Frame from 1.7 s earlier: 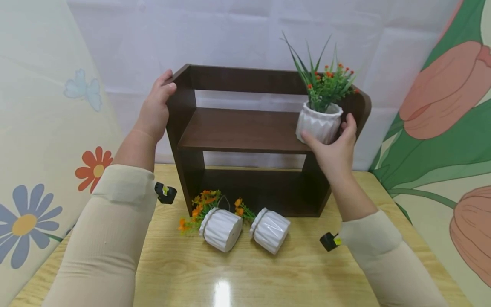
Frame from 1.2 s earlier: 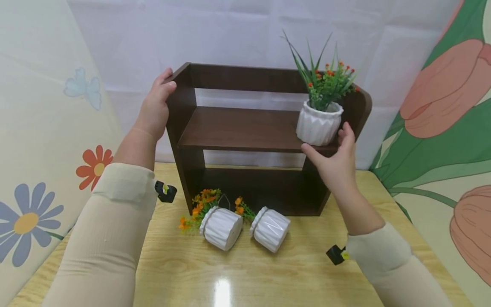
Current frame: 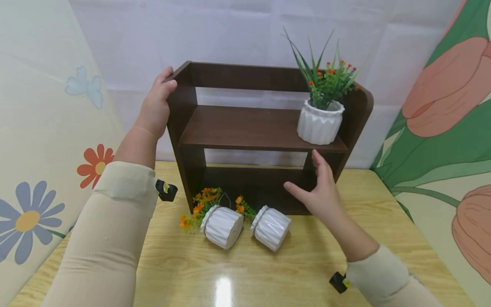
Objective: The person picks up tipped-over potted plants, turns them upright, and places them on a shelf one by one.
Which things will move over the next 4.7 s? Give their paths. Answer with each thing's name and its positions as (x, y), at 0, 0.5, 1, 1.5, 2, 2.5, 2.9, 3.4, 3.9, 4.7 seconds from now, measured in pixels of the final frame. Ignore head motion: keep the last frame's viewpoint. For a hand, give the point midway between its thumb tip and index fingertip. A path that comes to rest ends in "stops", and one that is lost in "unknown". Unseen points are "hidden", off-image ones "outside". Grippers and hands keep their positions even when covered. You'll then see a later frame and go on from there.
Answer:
right hand: (292, 167) (278, 183) (267, 198) (259, 211) (255, 217) (252, 218) (251, 220) (251, 221) (252, 222) (256, 220)

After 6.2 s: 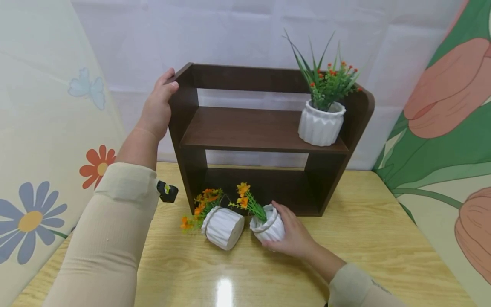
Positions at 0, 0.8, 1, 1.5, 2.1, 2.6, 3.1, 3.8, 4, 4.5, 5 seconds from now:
white ribbed pot with orange and yellow flowers: (267, 223) (271, 224) (272, 225) (275, 226) (281, 228) (283, 230) (285, 231) (285, 232) (285, 232) (284, 231) (281, 225)
right hand: (259, 223) (265, 224) (266, 224) (269, 226) (275, 228) (278, 229) (278, 231) (278, 233) (278, 233) (277, 233) (274, 226)

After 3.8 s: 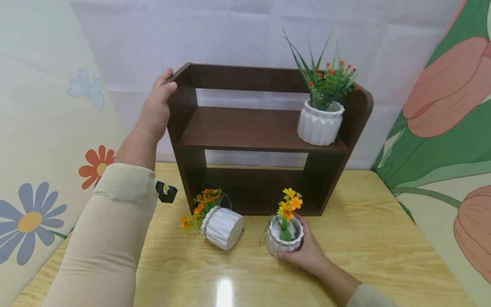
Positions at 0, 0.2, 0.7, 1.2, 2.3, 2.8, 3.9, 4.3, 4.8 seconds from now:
white ribbed pot with orange and yellow flowers: (285, 232) (285, 232) (283, 231) (280, 225) (284, 192) (285, 181) (286, 158) (284, 148) (280, 136)
right hand: (277, 233) (278, 233) (277, 232) (273, 225) (277, 192) (278, 181) (280, 155) (278, 145) (274, 133)

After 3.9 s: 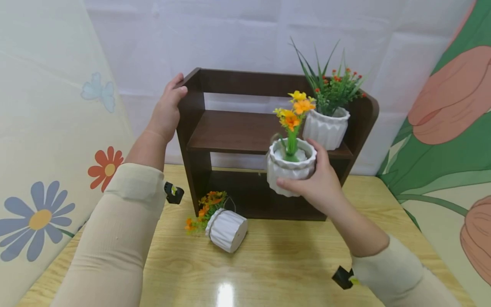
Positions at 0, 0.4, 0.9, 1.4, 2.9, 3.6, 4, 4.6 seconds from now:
white ribbed pot with orange and yellow flowers: (292, 161) (290, 151) (286, 139) (281, 127) (276, 116) stops
right hand: (286, 158) (284, 149) (280, 137) (275, 124) (269, 112) (269, 114) (271, 113) (274, 121)

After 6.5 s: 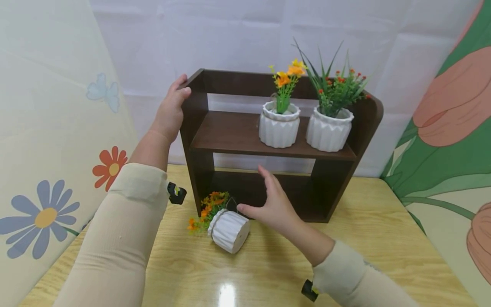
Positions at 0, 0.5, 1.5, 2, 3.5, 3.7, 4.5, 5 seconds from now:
white ribbed pot with bushy orange and yellow flowers: (225, 227) (225, 227) (225, 227) (223, 227) (226, 225) (229, 225) (235, 225) (240, 226)
right hand: (239, 185) (226, 202) (214, 219) (211, 222) (217, 223) (220, 222) (230, 225) (236, 226)

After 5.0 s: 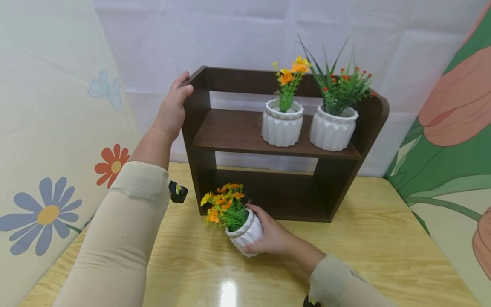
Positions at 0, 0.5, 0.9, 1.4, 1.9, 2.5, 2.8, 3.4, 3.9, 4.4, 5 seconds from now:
white ribbed pot with bushy orange and yellow flowers: (242, 225) (246, 227) (249, 228) (251, 228) (255, 229) (254, 227) stops
right hand: (237, 225) (241, 227) (245, 229) (247, 230) (250, 232) (249, 229) (248, 229) (247, 231) (247, 229) (244, 228) (243, 226)

